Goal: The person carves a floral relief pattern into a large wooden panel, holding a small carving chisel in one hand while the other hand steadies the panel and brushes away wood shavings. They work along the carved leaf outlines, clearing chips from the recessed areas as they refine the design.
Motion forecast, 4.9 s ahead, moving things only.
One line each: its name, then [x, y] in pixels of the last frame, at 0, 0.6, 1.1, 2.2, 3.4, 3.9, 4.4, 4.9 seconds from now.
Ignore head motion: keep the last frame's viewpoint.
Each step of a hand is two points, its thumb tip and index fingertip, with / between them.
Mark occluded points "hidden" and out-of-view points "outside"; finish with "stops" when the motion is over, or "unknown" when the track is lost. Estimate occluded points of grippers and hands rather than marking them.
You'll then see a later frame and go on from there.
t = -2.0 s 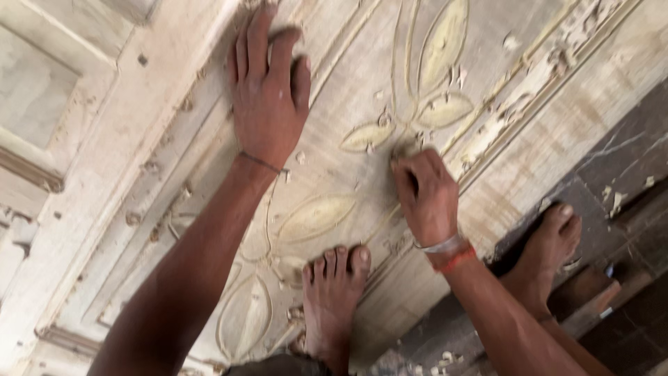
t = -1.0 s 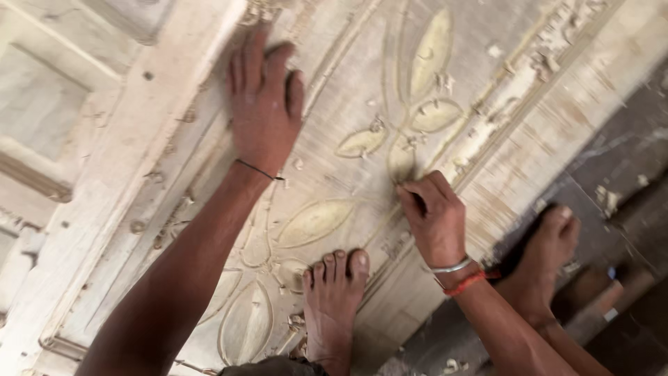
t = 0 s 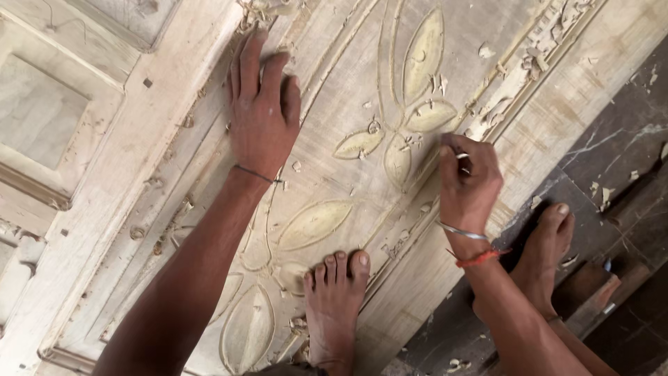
small dark piece of sandpaper: [445, 141] [388, 184] [388, 167] [381, 153] [383, 142] [381, 134] [379, 141] [370, 127]
left hand: [295, 80]/[290, 61] [388, 184]/[388, 193] [394, 181]/[386, 177] [380, 173]/[377, 177] [388, 156]/[380, 165] [389, 149]/[384, 159] [386, 145]/[388, 152] [380, 139]/[378, 147]
right hand: [445, 148]/[445, 137] [386, 210]/[393, 184] [467, 173]/[468, 163] [496, 90]/[488, 79] [495, 85]/[487, 77] [493, 87]/[485, 78] stops

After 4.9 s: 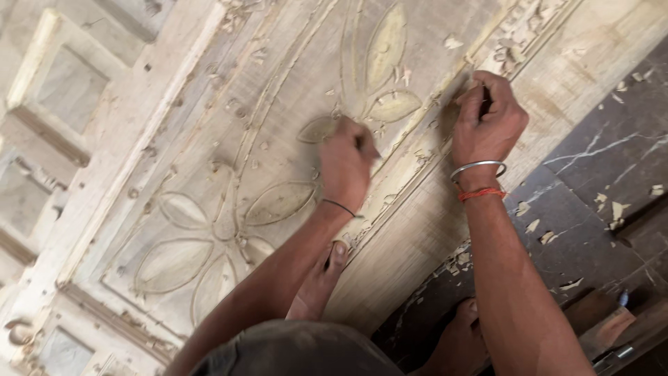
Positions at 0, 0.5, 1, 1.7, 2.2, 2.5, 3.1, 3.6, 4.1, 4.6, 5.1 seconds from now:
small dark piece of sandpaper: [355, 122] [351, 111] [363, 128] [361, 121] [362, 149] [363, 156] [360, 161] [364, 165] [373, 138] [371, 134] [308, 139]
left hand: [366, 135]/[363, 142] [368, 133]/[363, 141] [368, 135]/[363, 140] [369, 143]/[363, 149] [367, 155]/[363, 160] [366, 160]/[362, 165] [360, 168]/[357, 172] [360, 168]/[358, 167] [373, 156]/[367, 160] [374, 147]/[367, 152] [321, 145]/[322, 145]

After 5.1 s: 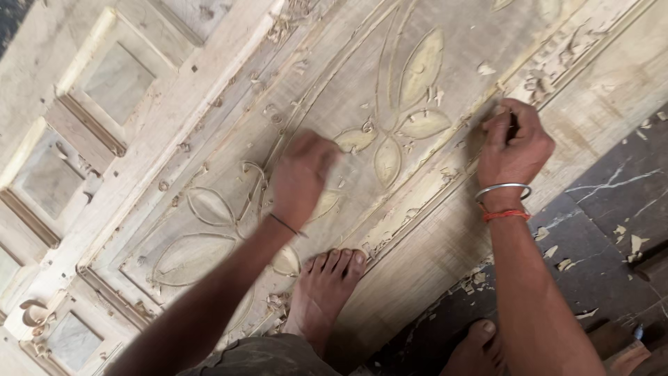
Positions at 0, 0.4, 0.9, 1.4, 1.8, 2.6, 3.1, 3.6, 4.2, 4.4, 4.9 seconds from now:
small dark piece of sandpaper: [334, 148] [369, 153] [366, 157] [378, 156] [376, 153] [385, 141] [374, 146] [381, 148] [370, 155] [363, 159] [379, 158]
left hand: [346, 156]/[346, 156] [362, 160]/[354, 159] [372, 160]/[365, 161] [373, 158]/[370, 164] [378, 157]/[375, 157] [375, 147]/[374, 156] [378, 147]/[371, 149] [373, 155]/[367, 156] [367, 159]/[358, 159] [371, 166]/[362, 164] [364, 165]/[355, 166]
right hand: [506, 113]/[499, 104] [519, 126]/[509, 115] [520, 133]/[508, 124] [522, 130]/[510, 125] [524, 132]/[511, 125] [526, 130]/[512, 125] [524, 127]/[512, 125] [526, 131]/[513, 126] stops

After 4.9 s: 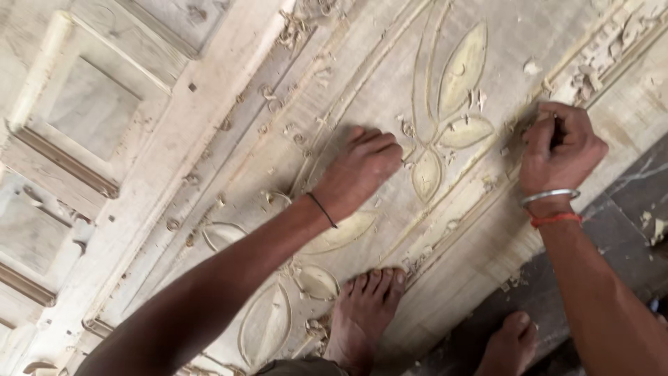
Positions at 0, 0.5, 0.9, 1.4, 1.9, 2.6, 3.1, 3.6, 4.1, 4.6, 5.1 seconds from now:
small dark piece of sandpaper: [401, 160] [385, 162] [401, 154] [388, 158] [396, 153] [395, 157] [391, 158] [424, 144] [397, 177] [427, 159] [414, 155]
left hand: [385, 168]/[376, 171] [391, 167]/[378, 164] [392, 165]/[384, 166] [395, 163]/[387, 163] [387, 163]/[377, 162] [387, 162]/[378, 165] [397, 162]/[389, 161] [397, 152]/[394, 158] [397, 182]/[389, 180] [349, 153]/[347, 139] [289, 97]/[287, 89]
right hand: [555, 122]/[539, 112] [554, 119]/[538, 111] [551, 119]/[535, 113] [549, 116]/[535, 110] [547, 116]/[535, 112] [556, 113]/[540, 107] [554, 116]/[539, 108] [551, 112]/[538, 106] [406, 192]/[403, 164] [436, 164]/[435, 155] [427, 171]/[421, 160]

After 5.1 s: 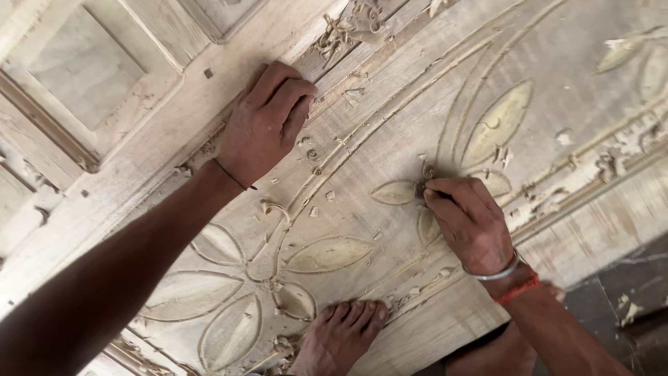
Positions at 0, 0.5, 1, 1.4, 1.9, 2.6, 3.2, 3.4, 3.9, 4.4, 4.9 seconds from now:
small dark piece of sandpaper: [422, 189] [416, 199] [421, 200] [425, 197] [426, 194] [415, 182] [400, 192] [410, 187] stops
left hand: [309, 101]/[309, 93] [310, 104]/[306, 102] [311, 100]/[307, 101] [318, 98]/[311, 98] [322, 97]/[312, 94] [326, 93]/[316, 90] [329, 90]/[318, 89] stops
right hand: [430, 208]/[428, 197] [412, 205]/[410, 193] [416, 213]/[419, 204] [429, 204]/[424, 195] [431, 204]/[417, 195] [438, 188]/[423, 180] [405, 186]/[408, 188] [423, 196]/[405, 182] [419, 197]/[403, 182] [421, 198]/[403, 184] [414, 198]/[405, 190]

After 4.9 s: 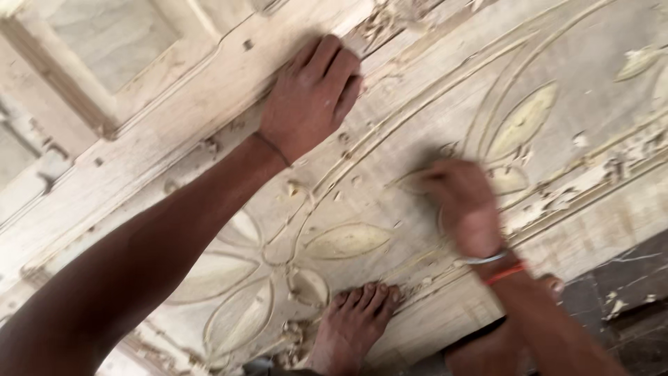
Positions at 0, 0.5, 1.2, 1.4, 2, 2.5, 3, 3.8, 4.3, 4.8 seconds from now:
small dark piece of sandpaper: [420, 178] [424, 170] [443, 176] [443, 178] [423, 166] [444, 175] [418, 178] [400, 184] [405, 182] [404, 179]
right hand: [426, 192]/[419, 183] [449, 187]/[436, 174] [446, 192]/[438, 177] [461, 199]/[450, 182] [447, 188]/[434, 174] [448, 181]/[437, 168] [421, 198]/[412, 179] [408, 209]/[401, 193] [415, 197]/[414, 183] [408, 187]/[414, 183]

